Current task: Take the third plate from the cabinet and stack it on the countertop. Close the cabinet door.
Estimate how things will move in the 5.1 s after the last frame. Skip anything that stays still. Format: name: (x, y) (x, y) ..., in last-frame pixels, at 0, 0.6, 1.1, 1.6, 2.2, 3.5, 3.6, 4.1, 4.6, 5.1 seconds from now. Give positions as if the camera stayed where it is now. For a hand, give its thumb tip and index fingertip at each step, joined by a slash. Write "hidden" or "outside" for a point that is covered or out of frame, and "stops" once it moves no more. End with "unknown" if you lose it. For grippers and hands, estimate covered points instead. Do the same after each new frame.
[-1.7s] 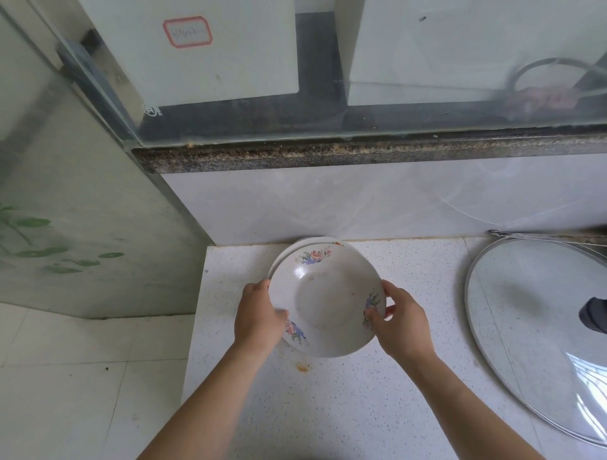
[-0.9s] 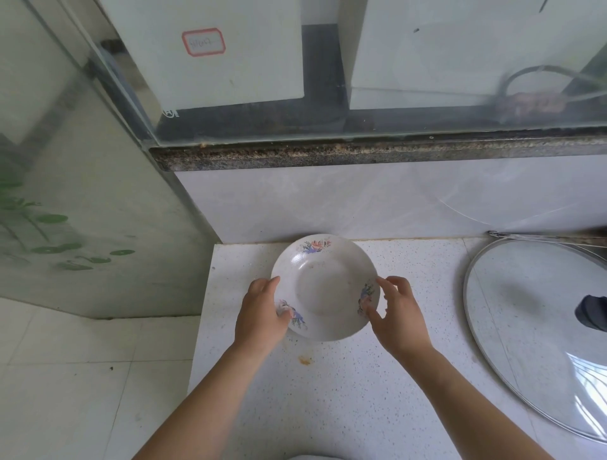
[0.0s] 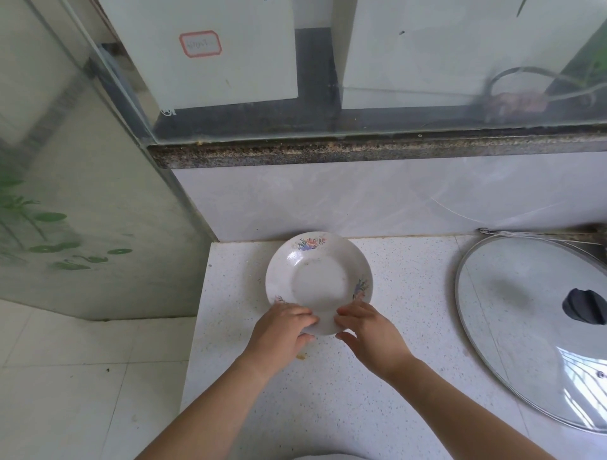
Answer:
left hand: (316, 332)/(322, 318) (316, 329)/(320, 316) (291, 346)/(294, 325) (189, 393)/(192, 370) outside outside outside outside outside outside
right hand: (338, 346)/(337, 334) (335, 333)/(333, 321) (320, 353)/(317, 314) (225, 412)/(223, 363) outside outside outside outside outside outside

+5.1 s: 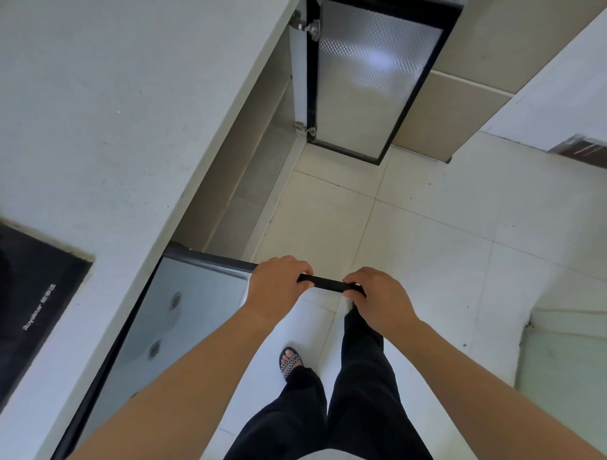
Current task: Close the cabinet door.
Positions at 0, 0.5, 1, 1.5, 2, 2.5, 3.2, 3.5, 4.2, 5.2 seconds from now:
black-framed glass cabinet door: (266, 279) (265, 257) (259, 237) (250, 222) (240, 212) (233, 203) (248, 170) stops
black-framed glass cabinet door: (372, 81) (372, 81) (372, 81) (372, 81) (372, 81) (372, 81) (372, 81) (372, 81) (349, 99) (348, 110)
left hand: (313, 275)/(312, 269) (309, 199)/(306, 199) (281, 167)/(280, 160) (267, 164)/(260, 149) (273, 168)/(248, 141) (264, 172)/(240, 139) (311, 71)/(303, 62) outside outside outside
right hand: (347, 284)/(343, 275) (342, 192)/(339, 188) (318, 148)/(315, 144) (298, 129)/(292, 120) (291, 148)/(281, 117) (274, 141)/(262, 107) (373, 46)/(369, 41) (426, 2)/(424, 1) outside outside/(437, 7)

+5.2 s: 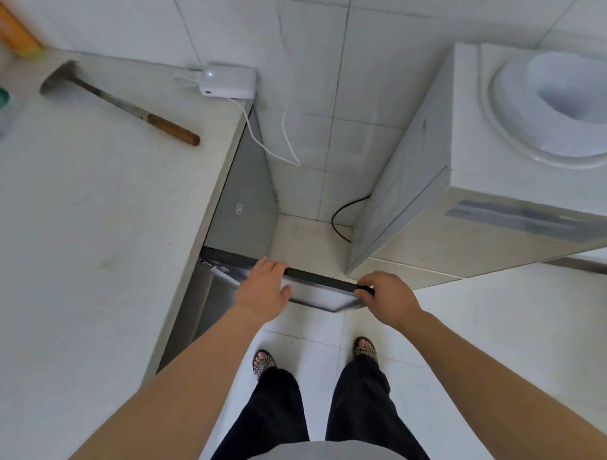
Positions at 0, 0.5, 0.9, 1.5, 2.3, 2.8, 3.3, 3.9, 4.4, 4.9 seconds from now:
black-framed glass cabinet door: (289, 283) (279, 298) (283, 301) (276, 311) (241, 343) (233, 344) (224, 340) (216, 338) (215, 332) (209, 324)
left hand: (287, 284)/(286, 263) (305, 292)/(283, 275) (311, 300)/(276, 281) (291, 337)/(253, 311) (230, 433)/(204, 393) (245, 447)/(200, 447) (225, 454)/(170, 455) outside outside (206, 438)/(162, 432)
right hand: (357, 287)/(357, 284) (352, 323)/(352, 316) (351, 331)/(347, 321) (340, 313)/(335, 301) (234, 365)/(198, 359) (247, 370)/(202, 358) (236, 392)/(190, 376) (221, 400)/(173, 380) (226, 403)/(192, 380) (216, 389)/(181, 370)

